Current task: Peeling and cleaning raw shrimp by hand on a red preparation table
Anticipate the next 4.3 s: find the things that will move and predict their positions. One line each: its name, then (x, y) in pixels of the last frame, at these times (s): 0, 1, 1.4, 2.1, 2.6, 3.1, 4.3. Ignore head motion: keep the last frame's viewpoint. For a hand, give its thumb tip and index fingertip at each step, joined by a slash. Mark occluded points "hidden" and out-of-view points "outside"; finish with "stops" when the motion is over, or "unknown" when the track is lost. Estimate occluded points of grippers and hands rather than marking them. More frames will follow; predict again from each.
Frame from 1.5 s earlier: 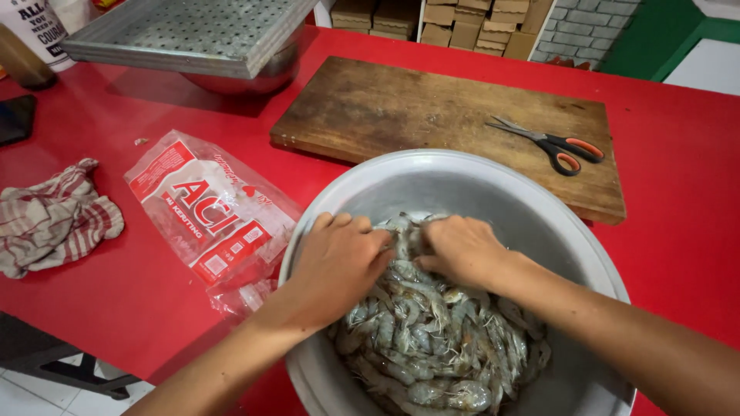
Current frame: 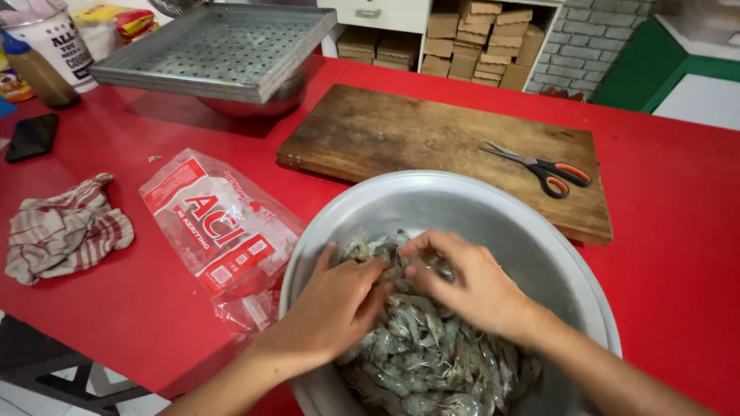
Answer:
raw grey shrimp: (395, 268) (406, 261) (411, 259) (412, 265) (412, 254) (412, 253) (395, 257)
left hand: (388, 286)/(385, 283) (404, 275)/(400, 269) (410, 271)/(404, 263) (411, 274)/(411, 263) (403, 263)/(398, 250) (399, 265)/(394, 253) (392, 267)/(396, 256)
right hand: (412, 265)/(404, 265) (414, 273)/(419, 267) (424, 259)/(423, 257) (418, 275)/(419, 267) (424, 257)/(421, 248) (421, 263)/(419, 247) (406, 269)/(403, 258)

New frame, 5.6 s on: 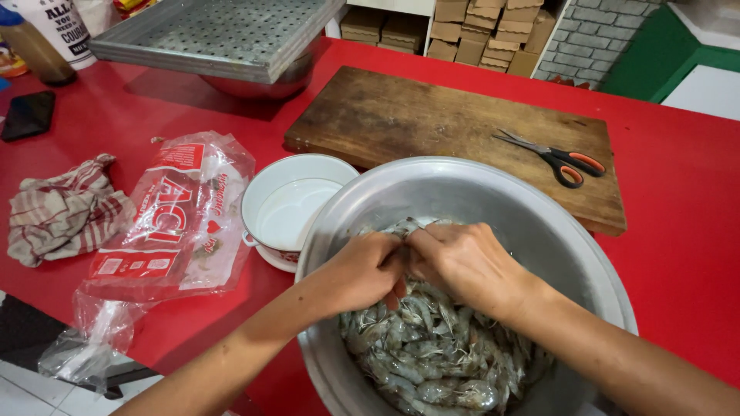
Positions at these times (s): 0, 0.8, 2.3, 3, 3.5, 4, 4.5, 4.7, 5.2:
raw grey shrimp: (406, 245) (411, 249) (408, 252) (412, 248) (426, 248) (426, 233) (437, 230) (436, 232) (427, 256)
left hand: (401, 262)/(405, 287) (403, 256)/(415, 277) (405, 260)/(421, 271) (409, 252)/(423, 269) (417, 239)/(410, 272) (413, 228)/(423, 238) (428, 253)/(422, 281) (427, 251)/(418, 275) (424, 271)/(413, 293)
right hand: (412, 262)/(427, 257) (428, 262)/(429, 262) (417, 265)/(423, 265) (423, 260)/(424, 254) (437, 252)/(429, 231) (426, 242)/(423, 232) (433, 241)/(428, 252) (436, 247)/(426, 251) (441, 274)/(438, 268)

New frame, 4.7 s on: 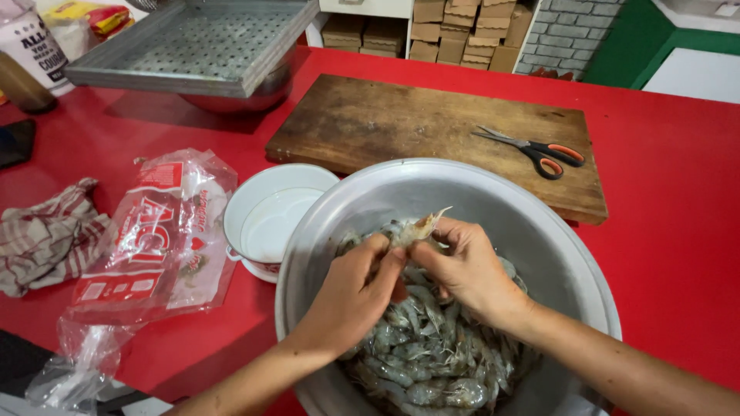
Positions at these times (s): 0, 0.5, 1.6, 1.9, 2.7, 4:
raw grey shrimp: (412, 232) (405, 256) (390, 267) (399, 274) (393, 270) (404, 276)
left hand: (403, 252)/(395, 276) (401, 272)/(391, 295) (376, 278)/(381, 291) (389, 269)/(382, 291) (385, 258)/(376, 293) (390, 271)/(401, 283)
right hand: (414, 246)/(405, 252) (421, 273)/(418, 267) (435, 232)/(443, 245) (404, 276)/(403, 263) (398, 288)/(409, 275) (405, 275)/(420, 283)

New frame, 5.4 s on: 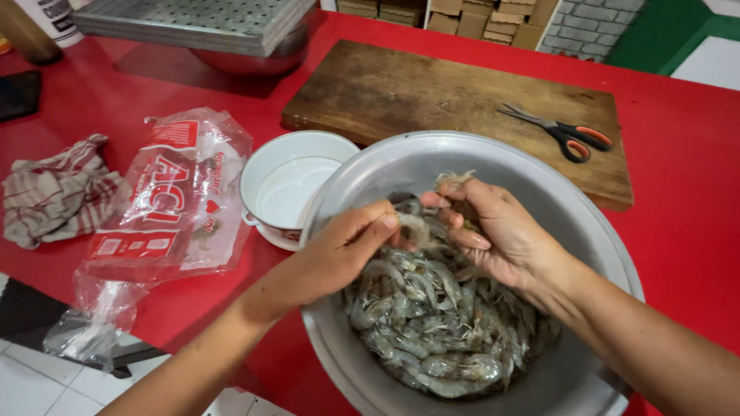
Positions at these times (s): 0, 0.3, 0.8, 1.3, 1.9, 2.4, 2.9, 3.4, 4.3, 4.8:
clear plastic bag with red print: (168, 206) (168, 206) (169, 202) (179, 170) (192, 155) (197, 145) (458, 85) outside outside (717, 264)
raw grey shrimp: (414, 226) (373, 211) (114, 215) (120, 222) (177, 166) (128, 92) (523, 139) outside outside (662, 270)
left hand: (399, 211)/(402, 243) (361, 193)/(371, 216) (99, 198)/(100, 226) (98, 212)/(106, 228) (159, 150)/(166, 157) (95, 76)/(110, 88) outside outside outside (673, 259)/(665, 278)
right hand: (444, 190)/(440, 192) (448, 197)/(439, 204) (414, 208)/(392, 211) (241, 245)/(230, 266) (254, 205)/(239, 219) (227, 172)/(201, 177) outside outside (727, 330)/(721, 320) (681, 355)/(664, 281)

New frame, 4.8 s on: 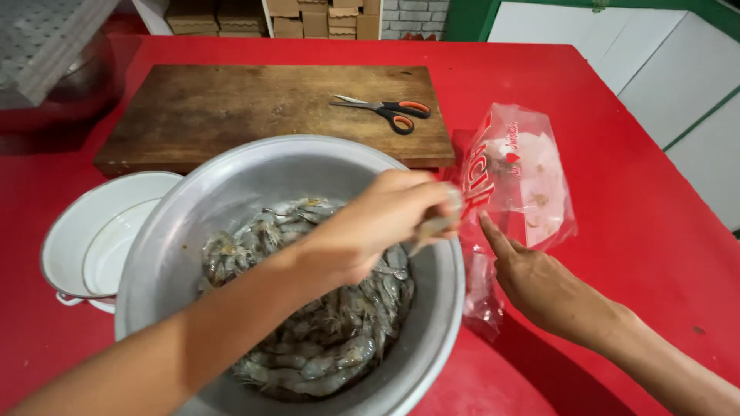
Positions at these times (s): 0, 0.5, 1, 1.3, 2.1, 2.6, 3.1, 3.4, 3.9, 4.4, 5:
clear plastic bag with red print: (511, 191) (497, 195) stops
raw grey shrimp: (444, 215) (340, 232) (310, 238) (304, 242) (299, 236) (298, 235) (283, 224) (285, 227) (281, 228) (260, 226) (269, 213)
left hand: (451, 203)/(445, 222) (334, 230)/(350, 252) (309, 234)/(314, 254) (297, 220)/(313, 243) (289, 216)/(308, 241) (281, 216)/(299, 240) (277, 221)/(289, 246) (273, 227)/(286, 249) (273, 225)/(280, 245) (261, 215)/(272, 239) (257, 204)/(272, 227)
right hand: (511, 271)/(484, 217) (405, 224)/(393, 206) (321, 241)/(319, 234) (316, 238)/(310, 221) (304, 231)/(299, 232) (320, 234)/(319, 228) (303, 234)/(306, 227) (303, 228)/(307, 224) (302, 229)/(302, 220) (284, 234)/(278, 223) (290, 207)/(294, 207)

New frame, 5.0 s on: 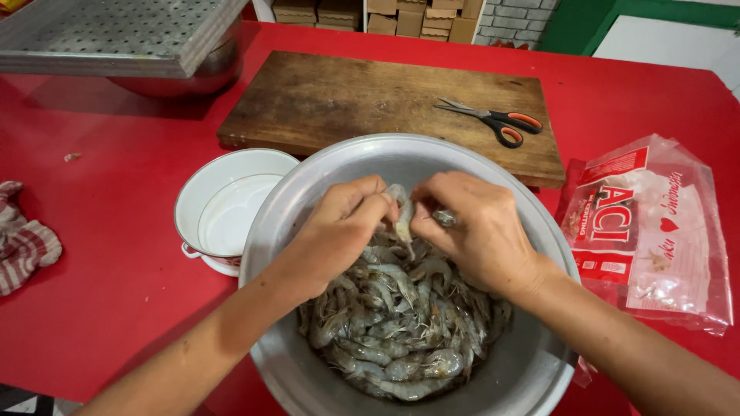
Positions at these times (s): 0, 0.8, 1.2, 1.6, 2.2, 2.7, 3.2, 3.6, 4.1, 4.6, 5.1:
clear plastic bag with red print: (639, 236) (639, 236) (639, 236) (639, 236) (639, 236) (639, 236) (625, 211) stops
white enamel pot: (230, 209) (230, 209) (230, 209) (230, 209) (231, 205) (203, 244) (190, 266) stops
raw grey shrimp: (402, 210) (403, 193) (403, 199) (341, 178) (244, 222) (229, 259) (224, 274) stops
raw grey shrimp: hidden hidden hidden hidden hidden hidden hidden hidden (422, 262) (424, 225) (388, 229)
left hand: (385, 198)/(396, 223) (411, 218)/(406, 200) (396, 185)/(398, 198) (340, 166)/(342, 177) (238, 227)/(224, 234) (225, 283)/(227, 273) (212, 308)/(221, 291) (172, 252)/(178, 243) (374, 262)/(372, 257) (375, 263)/(372, 260) (382, 244)/(391, 259)
right hand: (413, 206)/(418, 207) (432, 191)/(430, 188) (433, 192)/(433, 190) (461, 172)/(464, 170) (575, 232)/(577, 239) (638, 331)/(650, 323) (618, 292)/(619, 250) (629, 307)/(619, 266) (433, 272)/(428, 262) (421, 245)/(413, 225) (405, 236)/(398, 222)

